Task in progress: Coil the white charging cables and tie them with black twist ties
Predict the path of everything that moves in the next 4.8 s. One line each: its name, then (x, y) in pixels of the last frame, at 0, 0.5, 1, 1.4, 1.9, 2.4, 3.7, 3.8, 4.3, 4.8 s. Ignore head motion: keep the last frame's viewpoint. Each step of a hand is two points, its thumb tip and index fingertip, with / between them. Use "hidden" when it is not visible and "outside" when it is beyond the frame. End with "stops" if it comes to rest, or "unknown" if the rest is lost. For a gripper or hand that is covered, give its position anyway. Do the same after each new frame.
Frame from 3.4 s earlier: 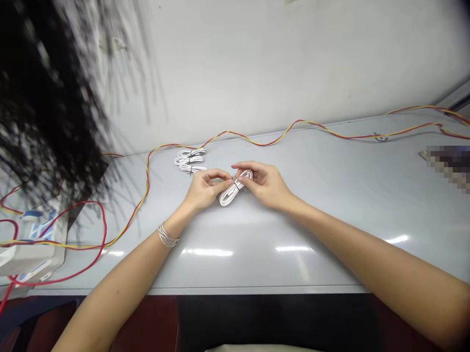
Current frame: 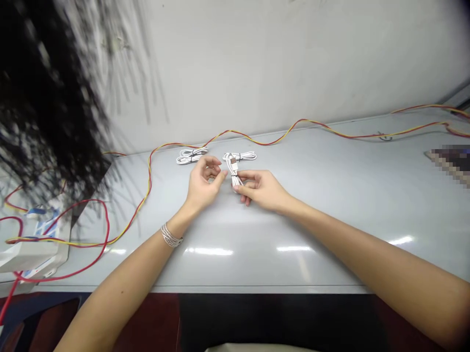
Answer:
coiled white charging cable: (234, 172) (236, 170) (238, 169) (242, 185) (231, 178) (235, 173) (238, 169) (235, 175) (228, 176) (229, 178)
left hand: (229, 172)/(220, 166) (236, 182)/(230, 175) (234, 173)/(232, 179) (238, 180)/(236, 185) (230, 172)/(229, 178) (226, 174)/(227, 179) (236, 173)/(234, 169) (243, 181)/(241, 172) (235, 173)/(233, 179) (235, 179)/(236, 180)
right hand: (231, 188)/(228, 180) (232, 187)/(233, 177) (233, 186)/(239, 175) (241, 175)/(246, 163) (230, 191)/(231, 181) (231, 186)/(236, 184) (234, 181)/(244, 188) (233, 187)/(244, 193) (236, 184)/(234, 187) (231, 183)/(234, 189)

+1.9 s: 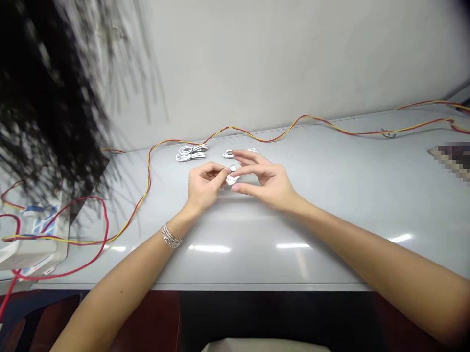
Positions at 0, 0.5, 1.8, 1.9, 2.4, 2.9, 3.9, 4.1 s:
coiled white charging cable: (233, 176) (236, 171) (240, 166) (236, 173) (229, 174) (231, 176) (235, 181) (235, 182)
left hand: (231, 170)/(231, 176) (228, 172)/(228, 177) (237, 171)/(235, 167) (245, 179)/(242, 170) (237, 170)/(235, 177) (237, 177)/(238, 178) (238, 170)/(237, 174) (240, 171)/(240, 176)
right hand: (232, 189)/(233, 179) (232, 184)/(237, 182) (235, 179)/(245, 186) (234, 185)/(246, 191) (237, 182)/(236, 185) (233, 181)/(235, 187) (242, 189)/(246, 191) (245, 190)/(245, 192)

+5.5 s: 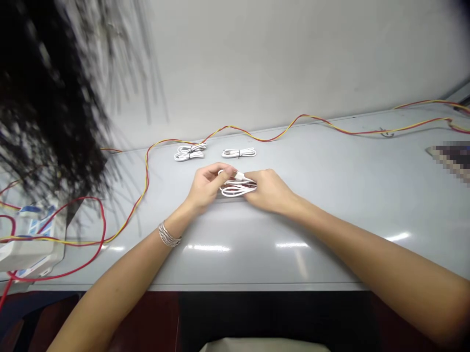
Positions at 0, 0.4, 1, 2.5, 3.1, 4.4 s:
coiled white charging cable: (237, 185) (231, 203) (234, 201) (235, 179) (233, 179) (250, 181)
left hand: (234, 168)/(236, 174) (240, 176)/(239, 177) (241, 188)/(246, 182) (248, 186)/(241, 190) (244, 178)/(243, 180) (252, 191)/(248, 197)
right hand: (247, 191)/(247, 195) (244, 204)/(252, 207) (241, 204)/(252, 207) (235, 194)/(239, 201) (236, 174)/(244, 172) (246, 168)/(253, 173)

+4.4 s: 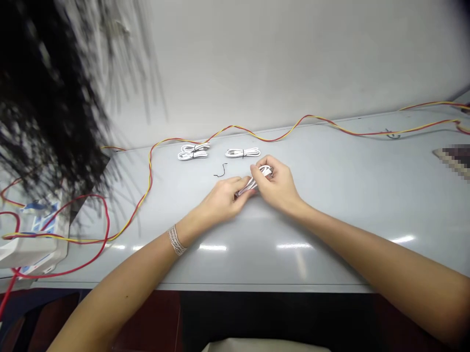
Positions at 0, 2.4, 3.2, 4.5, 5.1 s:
coiled white charging cable: (253, 181) (230, 161) (239, 167) (241, 185) (239, 190)
black twist tie: (222, 172) (235, 176) stops
left hand: (255, 191)/(250, 197) (233, 167)/(236, 172) unknown
right hand: (250, 167)/(256, 173) (241, 179)/(242, 185) (242, 174)/(245, 182) (241, 179)/(246, 184) (242, 182)/(243, 186)

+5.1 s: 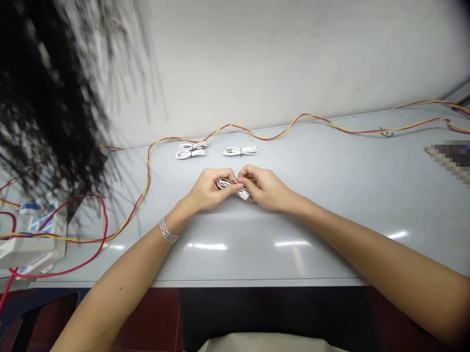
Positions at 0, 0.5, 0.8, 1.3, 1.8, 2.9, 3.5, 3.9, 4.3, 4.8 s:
coiled white charging cable: (236, 189) (236, 184) (231, 180) (236, 179) (235, 177) (231, 184) (235, 188) (236, 189) (234, 191) (234, 193)
black twist tie: (235, 174) (234, 171) (234, 170) (236, 172) hidden hidden (234, 187) (234, 189) stops
left hand: (244, 186)/(237, 190) (242, 180)/(235, 181) (237, 174)/(231, 176) (238, 174)/(232, 178) (240, 172)/(232, 176) (237, 178)/(229, 174) (233, 182)/(232, 177) (234, 186)/(235, 177) (234, 188)/(236, 184) (235, 188)/(235, 188)
right hand: (240, 181)/(241, 185) (234, 176)/(239, 182) (235, 175)/(234, 181) (237, 178)/(234, 177) (238, 179)/(236, 175) (239, 189)/(240, 194) (239, 178)/(237, 187) (239, 179)/(238, 188) (237, 181)/(238, 190) (237, 185)/(238, 192)

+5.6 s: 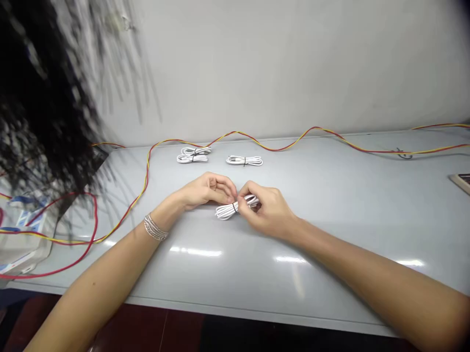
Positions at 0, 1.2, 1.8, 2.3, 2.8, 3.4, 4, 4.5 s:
coiled white charging cable: (236, 206) (243, 186) (238, 183) (243, 183) (240, 180) (240, 179) (243, 179) (243, 170)
black twist tie: (235, 206) (241, 183) (242, 182) (243, 181) (239, 177) (236, 172) (242, 175) (242, 170)
left hand: (234, 204)/(236, 197) (244, 183)/(232, 173) (240, 177)/(226, 170) (238, 181)/(235, 178) (242, 179)/(228, 172) (235, 173)/(228, 168) (241, 173)/(226, 166) (241, 171)/(233, 162)
right hand: (240, 202)/(242, 205) (242, 186)/(251, 171) (242, 188)/(235, 174) (244, 172)/(256, 194) (248, 174)/(242, 167) (239, 207)/(240, 156) (238, 202)/(244, 151) (244, 186)/(240, 167)

